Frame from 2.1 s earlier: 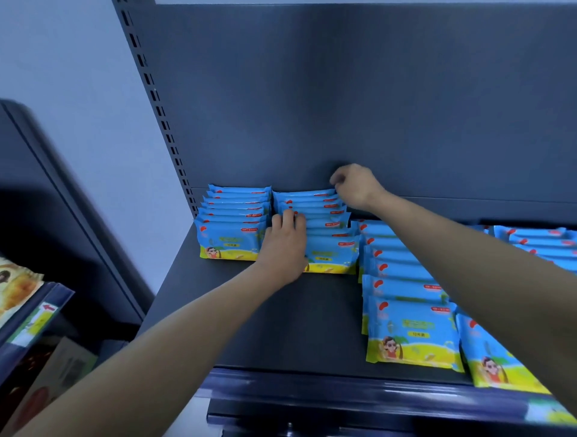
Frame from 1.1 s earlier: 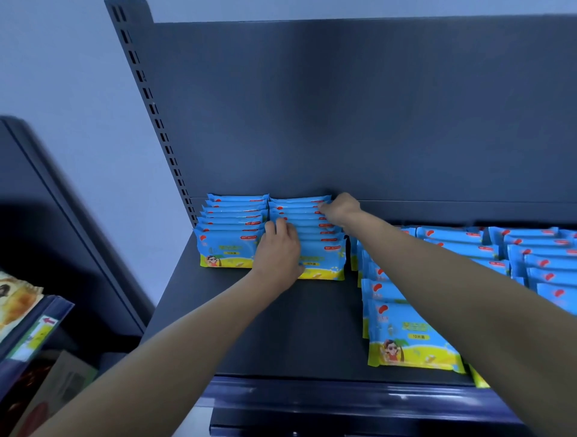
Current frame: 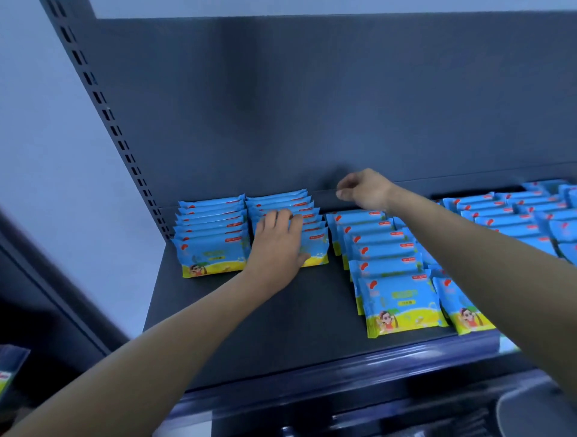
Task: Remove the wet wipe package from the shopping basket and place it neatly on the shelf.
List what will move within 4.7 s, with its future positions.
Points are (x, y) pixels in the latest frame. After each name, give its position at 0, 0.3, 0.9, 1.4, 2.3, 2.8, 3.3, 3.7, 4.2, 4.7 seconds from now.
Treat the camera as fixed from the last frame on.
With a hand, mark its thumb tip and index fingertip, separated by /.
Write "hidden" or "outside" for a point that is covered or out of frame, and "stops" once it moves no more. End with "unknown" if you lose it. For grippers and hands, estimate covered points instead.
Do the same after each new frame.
row of blue wet wipe packs: (383, 270) (383, 270) (388, 266) (370, 230) (358, 217) (358, 218) (359, 218) (353, 220) stops
left hand: (313, 248)/(301, 210) (389, 294)/(373, 238) (388, 296)/(367, 238) (369, 251)/(353, 221) (349, 236)/(333, 203) (350, 231)/(331, 203) (327, 251)/(305, 192) (316, 251)/(296, 199) (355, 244)/(344, 196) (413, 235)/(395, 201)
right hand: (337, 192)/(337, 187) (363, 216)/(368, 199) (344, 231)/(370, 227) (348, 204)/(344, 199) (379, 191)/(373, 195) (371, 200)/(367, 201) (366, 228)/(351, 180) (363, 234)/(348, 182) (380, 194)/(374, 198) (407, 199)/(407, 195)

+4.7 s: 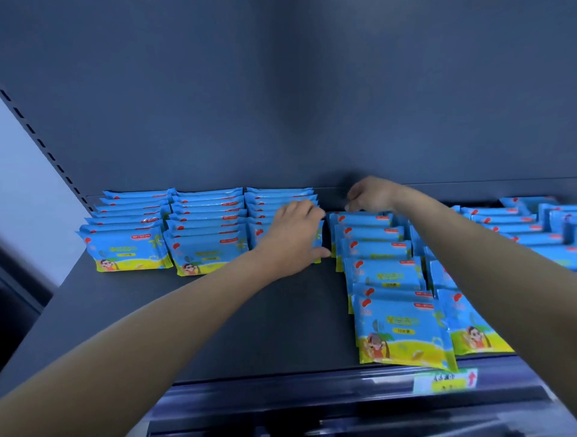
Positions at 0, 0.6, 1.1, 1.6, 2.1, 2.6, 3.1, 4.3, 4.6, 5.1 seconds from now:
row of blue wet wipe packs: (388, 284) (394, 274) (374, 225) (367, 221) (363, 221) stops
row of blue wet wipe packs: (460, 297) (460, 297) (460, 297) (460, 297) (460, 297) (460, 297) (460, 297) (460, 267) (457, 266) (458, 261)
left hand: (334, 249)/(323, 209) (393, 313)/(375, 247) (356, 260)/(353, 230) (369, 240)/(354, 194) (363, 239)/(349, 192) (367, 243)/(350, 190) (372, 243)/(367, 199) (473, 290)/(452, 234) (473, 288)/(449, 232) (470, 283)/(443, 218)
right hand: (347, 207)/(354, 202) (341, 238)/(362, 229) (366, 191)/(356, 188) (385, 191)/(382, 191) (371, 205)/(372, 203) (399, 185)/(393, 183) (435, 216)/(433, 207) (428, 222)/(429, 204) (420, 221)/(436, 229) (434, 220)/(438, 216)

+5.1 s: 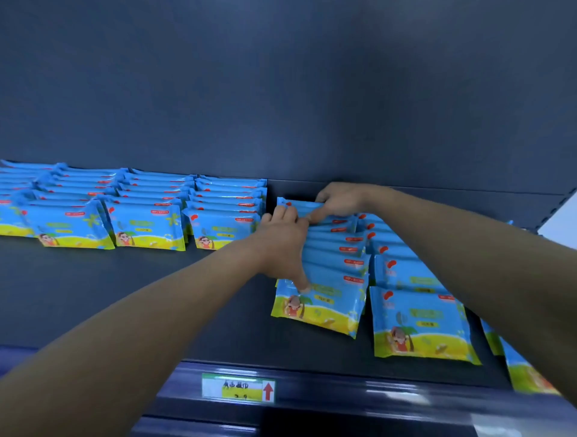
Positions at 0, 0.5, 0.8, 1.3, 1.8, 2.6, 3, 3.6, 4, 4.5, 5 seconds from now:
row of blue wet wipe packs: (323, 266) (313, 226) (310, 220) (309, 221) (306, 220) (304, 222) stops
row of blue wet wipe packs: (410, 288) (410, 288) (410, 288) (410, 288) (410, 288) (410, 288) (410, 288) (415, 287) (415, 270) (395, 228) (390, 221)
left hand: (310, 289)/(310, 218) (310, 252)/(300, 195) (310, 249)/(301, 196) (319, 245)/(301, 189) (315, 243)/(297, 186) (315, 234)/(293, 187) (315, 242)/(301, 189) (407, 330)/(408, 249) (408, 289)/(398, 234) (372, 232)/(381, 205) (387, 229)/(382, 197)
right hand: (302, 219)/(323, 218) (344, 174)/(340, 181) (336, 197)/(328, 197) (335, 174)/(330, 180) (332, 180)/(328, 186) (328, 197)/(331, 206) (360, 188)/(362, 199) (371, 218)/(384, 213) (370, 220)/(392, 227) (418, 179)/(407, 178) (416, 182)/(412, 190)

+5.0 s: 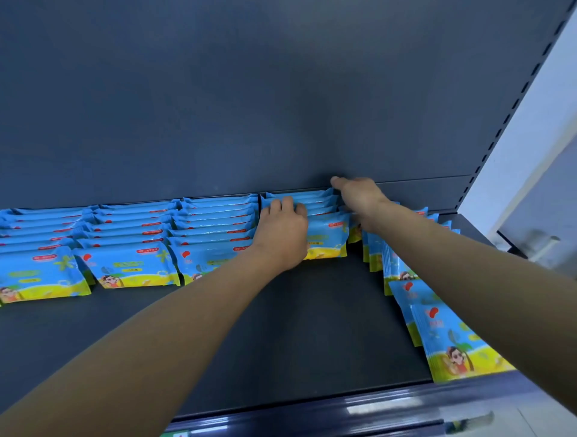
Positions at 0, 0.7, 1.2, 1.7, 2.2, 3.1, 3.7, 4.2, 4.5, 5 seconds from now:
row of blue wet wipe packs: (422, 287) (422, 287) (422, 287) (422, 287) (422, 287) (433, 260) (415, 252) (416, 233) (408, 227) (405, 227)
left hand: (306, 234)/(298, 201) (289, 251)/(274, 186) (249, 261)/(248, 199) (261, 257)/(251, 193) (375, 247)/(361, 201) (430, 287)/(410, 248) (415, 277)/(395, 222) (402, 257)/(391, 216) (400, 252)/(379, 205) (391, 255)/(372, 191)
right hand: (329, 182)/(329, 189) (323, 187)/(329, 191) (294, 224)/(325, 186) (319, 189)/(335, 179) (417, 182)/(416, 177) (418, 211)/(414, 222) (388, 208)/(395, 221) (407, 198)/(407, 196) (413, 176)/(403, 196) (413, 182)/(402, 201)

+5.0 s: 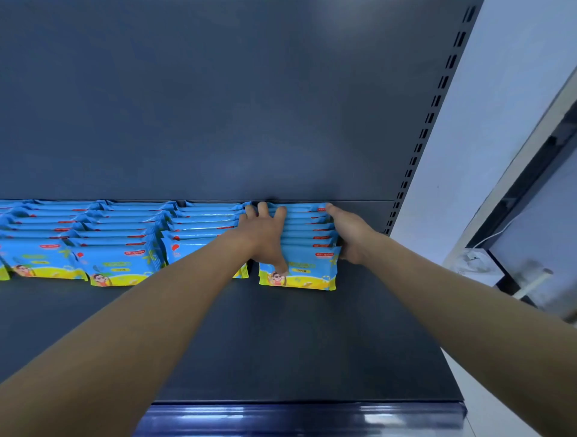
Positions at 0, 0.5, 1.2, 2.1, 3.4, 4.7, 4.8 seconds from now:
left hand: (285, 273)/(284, 208) (288, 273)/(290, 205) (282, 270)/(273, 206) (278, 259)/(273, 231) (289, 265)/(274, 213) (301, 254)/(277, 209) (303, 259)/(278, 210)
right hand: (323, 203)/(316, 221) (330, 207)/(313, 222) (324, 212)/(316, 225) (299, 235)/(304, 233) (320, 221)/(322, 223) (321, 221)/(313, 231) (322, 219)/(315, 229)

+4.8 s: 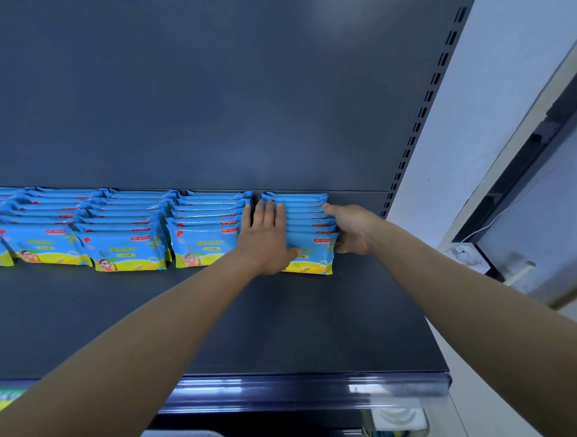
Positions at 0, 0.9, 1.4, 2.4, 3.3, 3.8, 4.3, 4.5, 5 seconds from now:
left hand: (302, 245)/(279, 199) (285, 248)/(269, 205) (247, 210)/(238, 187) (218, 242)/(214, 196) (218, 250)/(223, 193) (219, 250)/(223, 194) (285, 253)/(284, 205) (288, 251)/(296, 214) (289, 250)/(287, 209)
right hand: (321, 207)/(314, 218) (323, 199)/(315, 205) (313, 183)/(313, 175) (251, 191)/(241, 196) (256, 192)/(247, 197) (258, 185)/(249, 191) (307, 187)/(304, 195) (334, 203)/(330, 207) (334, 215)/(320, 219)

